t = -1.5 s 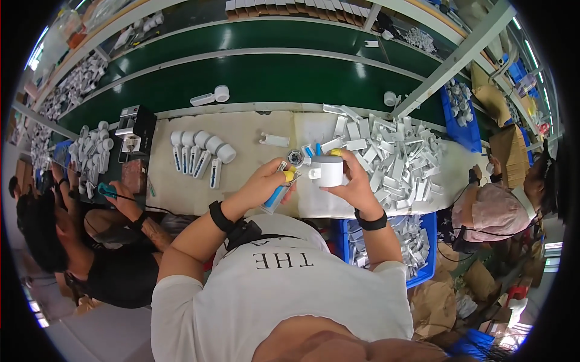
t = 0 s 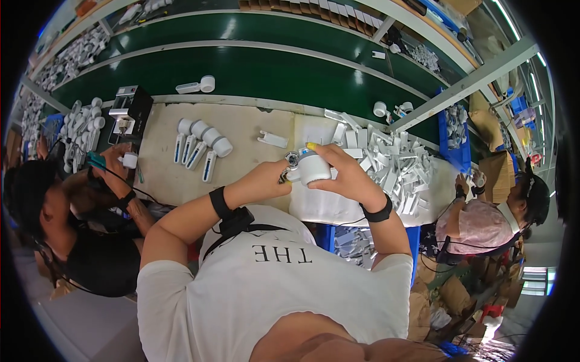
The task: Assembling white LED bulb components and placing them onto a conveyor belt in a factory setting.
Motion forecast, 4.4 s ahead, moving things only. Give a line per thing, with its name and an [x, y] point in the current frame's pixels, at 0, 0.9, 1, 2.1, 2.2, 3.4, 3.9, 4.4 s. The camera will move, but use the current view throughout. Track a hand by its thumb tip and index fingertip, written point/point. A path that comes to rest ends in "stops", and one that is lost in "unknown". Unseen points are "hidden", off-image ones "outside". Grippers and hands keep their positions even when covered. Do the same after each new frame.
white handheld fan body: [304, 170] [272, 156] [271, 150] [267, 166] [266, 165] [256, 162] [256, 147] [262, 148]
white plastic handle cover: hidden hidden [349, 164] [319, 195] [319, 194] [274, 173] [279, 164] [274, 166]
left hand: [288, 186]/[287, 173] [277, 158]/[283, 160] [275, 147]/[282, 150] [264, 163]/[276, 162] [264, 163]/[276, 162] [262, 164]/[265, 153] [266, 148]/[272, 138] [269, 147]/[272, 146]
right hand: [314, 184]/[315, 146] [332, 165]/[334, 155] [342, 168]/[349, 158] [318, 203]/[325, 187] [318, 203]/[324, 187] [275, 182]/[282, 158] [289, 174]/[285, 173] [279, 180]/[284, 181]

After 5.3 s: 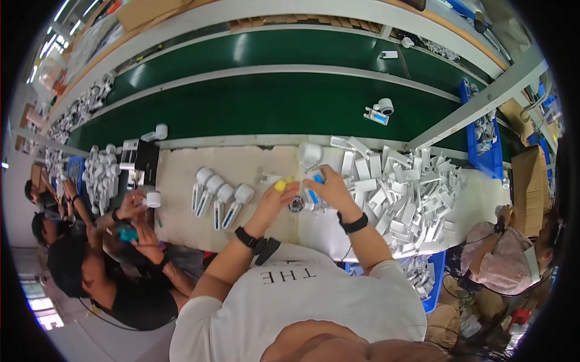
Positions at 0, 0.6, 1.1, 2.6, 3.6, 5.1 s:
white handheld fan body: [312, 172] [268, 255] [255, 257] [271, 269] [251, 244] [247, 242]
white plastic handle cover: hidden hidden hidden hidden [336, 185] [274, 240]
left hand: [281, 186]/[289, 181] [271, 219]/[281, 221] [268, 227]/[274, 232] [280, 254]/[279, 239] [254, 225]/[266, 217] [261, 228]/[261, 209]
right hand: [305, 183]/[318, 170] [305, 238]/[296, 214] [295, 242]/[298, 216] [292, 253]/[285, 223] [345, 186]/[340, 175] [283, 249]/[277, 235]

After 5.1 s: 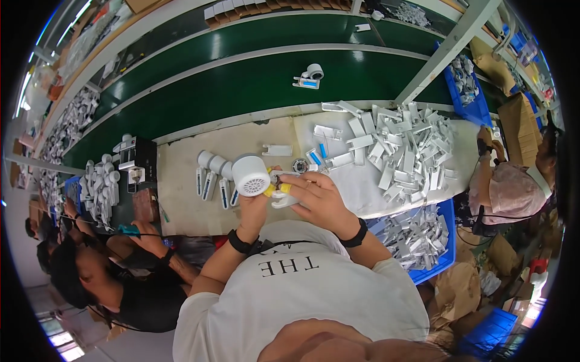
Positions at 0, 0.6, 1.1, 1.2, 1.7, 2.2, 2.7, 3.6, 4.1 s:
white handheld fan body: [264, 182] [268, 187] [263, 179] [264, 181] [253, 172] [267, 165] [251, 181] [219, 179] [219, 179]
white handheld fan body: [310, 77] [310, 77] [310, 77] [310, 77] [310, 77] [310, 77] [310, 77] [227, 96] [217, 200]
white plastic handle cover: [286, 197] [292, 192] [283, 187] [282, 186] [280, 179] [293, 179] [257, 184] [214, 189] [214, 189]
left hand: [272, 187]/[268, 169] [273, 192]/[269, 175] [267, 183]/[265, 169] [270, 184]/[268, 171] [257, 171]/[261, 159] [273, 164]/[281, 155] [253, 190]/[248, 188] [240, 150]/[236, 138] [259, 175]/[263, 165]
right hand: [298, 203]/[290, 184] [290, 212]/[289, 179] [288, 195]/[285, 172] [287, 194]/[283, 170] [292, 188]/[292, 185] [297, 192]/[308, 190] [304, 133]/[303, 125] [287, 128]/[281, 104] [302, 183]/[303, 147]

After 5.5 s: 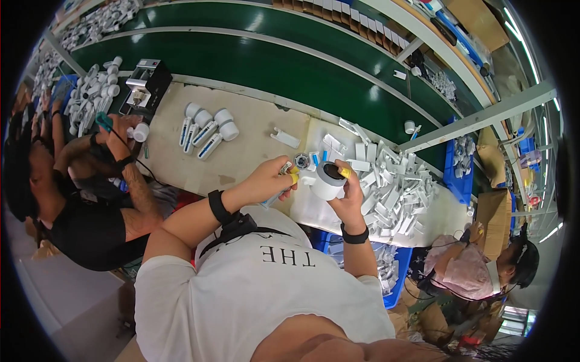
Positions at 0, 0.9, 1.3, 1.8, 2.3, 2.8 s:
white handheld fan body: [310, 182] [303, 174] [290, 181] [283, 150] [281, 133] [275, 138]
white plastic handle cover: hidden hidden hidden [351, 169] [298, 149] [290, 151]
left hand: [292, 179]/[295, 173] [286, 189]/[287, 175] [284, 190]/[284, 191] [284, 154]/[291, 154] [281, 139]/[286, 134] [279, 141]/[283, 134]
right hand: [320, 193]/[338, 166] [315, 182]/[320, 153] [309, 182]/[304, 163] [356, 176]/[356, 164] [297, 162]/[306, 137] [291, 163]/[302, 138]

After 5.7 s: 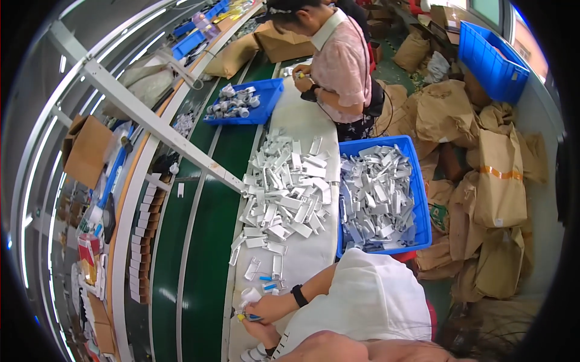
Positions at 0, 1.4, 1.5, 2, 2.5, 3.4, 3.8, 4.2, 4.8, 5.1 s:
white handheld fan body: [251, 305] [256, 317] [255, 318] [249, 320] [253, 322] [238, 338] [238, 340] [241, 345] [239, 345] [238, 351]
white plastic handle cover: hidden hidden hidden hidden hidden [287, 264] [269, 297] [281, 322] [268, 320] [272, 320]
left hand: [244, 315]/[249, 307] [266, 324]/[262, 322] [267, 322]/[262, 321] [267, 323]/[265, 320] [278, 321]/[269, 320] [254, 332]/[257, 323] [255, 332]/[251, 325] [258, 334]/[250, 330] [256, 336]/[251, 330] [254, 342]/[249, 336]
right hand: [260, 323]/[253, 312] [270, 301]/[244, 301] [269, 309]/[242, 300] [251, 306]/[234, 302] [263, 314]/[245, 314] [290, 264]/[277, 265] [270, 312]/[251, 302] [279, 327]/[256, 328] [268, 328]/[245, 323] [274, 333]/[248, 324]

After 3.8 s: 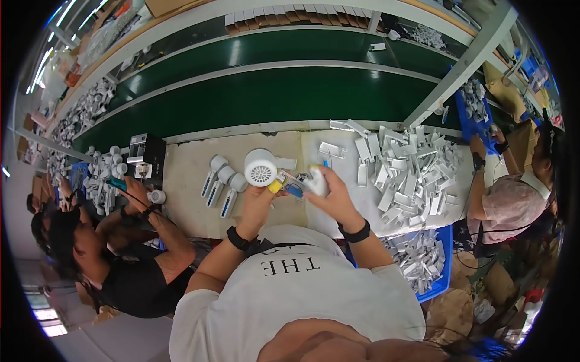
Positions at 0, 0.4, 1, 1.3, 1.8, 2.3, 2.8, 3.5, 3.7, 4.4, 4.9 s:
white handheld fan body: [275, 178] [274, 185] [271, 182] [264, 184] [268, 190] [273, 184] [267, 189] [261, 171] [270, 165] [235, 197] [226, 174]
white plastic handle cover: [316, 182] [293, 208] [292, 193] [294, 197] [297, 204] [298, 196] [286, 198] [286, 184] [292, 181] hidden hidden
left hand: [276, 183]/[281, 173] [278, 191]/[280, 178] [272, 186]/[277, 176] [264, 185]/[268, 175] [270, 192]/[274, 179] [274, 189]/[280, 177] [275, 191]/[276, 179] [263, 170]/[271, 162] [275, 167]/[280, 158] [238, 202]/[231, 197] [239, 175]/[233, 162]
right hand: [308, 195]/[314, 169] [294, 212]/[292, 191] [290, 201]/[295, 176] [287, 211]/[294, 179] [289, 217]/[296, 187] [295, 203]/[303, 177] [283, 202]/[284, 178] [295, 194]/[298, 196] [295, 195]/[303, 198] [390, 108]/[391, 96] [409, 132]/[410, 131]

